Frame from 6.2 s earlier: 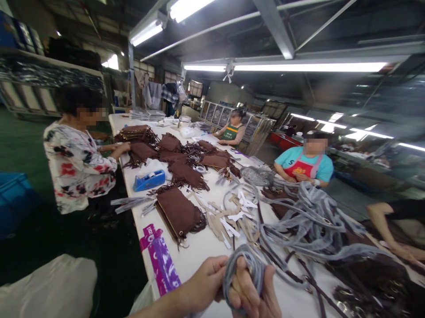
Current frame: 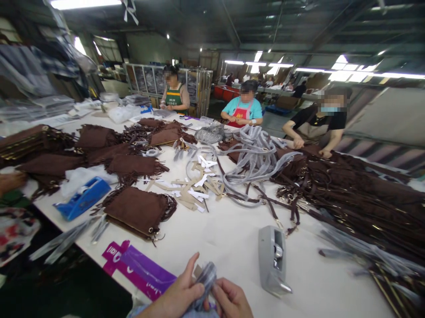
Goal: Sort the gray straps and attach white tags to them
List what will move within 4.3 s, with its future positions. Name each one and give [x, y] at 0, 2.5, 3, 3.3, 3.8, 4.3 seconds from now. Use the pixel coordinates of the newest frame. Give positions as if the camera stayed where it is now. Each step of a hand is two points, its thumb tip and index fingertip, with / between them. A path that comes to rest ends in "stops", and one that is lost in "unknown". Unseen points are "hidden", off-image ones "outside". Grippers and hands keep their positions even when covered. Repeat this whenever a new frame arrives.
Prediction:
coiled gray strap: [206, 282] [211, 292] [215, 317] [213, 310] outside outside
white paper tag: hidden [201, 274] [205, 287] [207, 295] [212, 311] [212, 316]
left hand: [207, 287]/[198, 256] [208, 306]/[208, 306] outside outside outside outside

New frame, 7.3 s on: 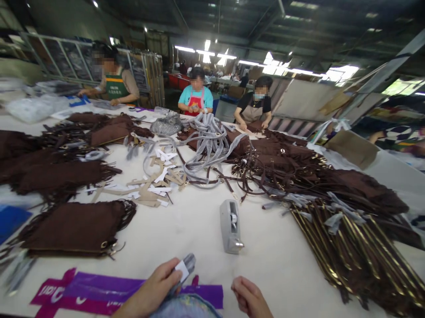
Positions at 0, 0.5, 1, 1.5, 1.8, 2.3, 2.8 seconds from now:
coiled gray strap: [185, 269] [187, 266] [185, 266] [185, 259] [181, 270] [183, 266] [186, 265]
left hand: [186, 271]/[183, 281] [185, 276]/[184, 281] [189, 274]/[192, 267] [189, 254]/[187, 267] [180, 261]/[183, 275] [182, 263]/[185, 272] [183, 293]/[183, 267]
right hand: [234, 282]/[235, 295] [186, 282]/[194, 296] [190, 270]/[195, 286] [195, 264]/[198, 268] [186, 273]/[188, 278] [184, 274]/[187, 283] [189, 275]/[183, 275]

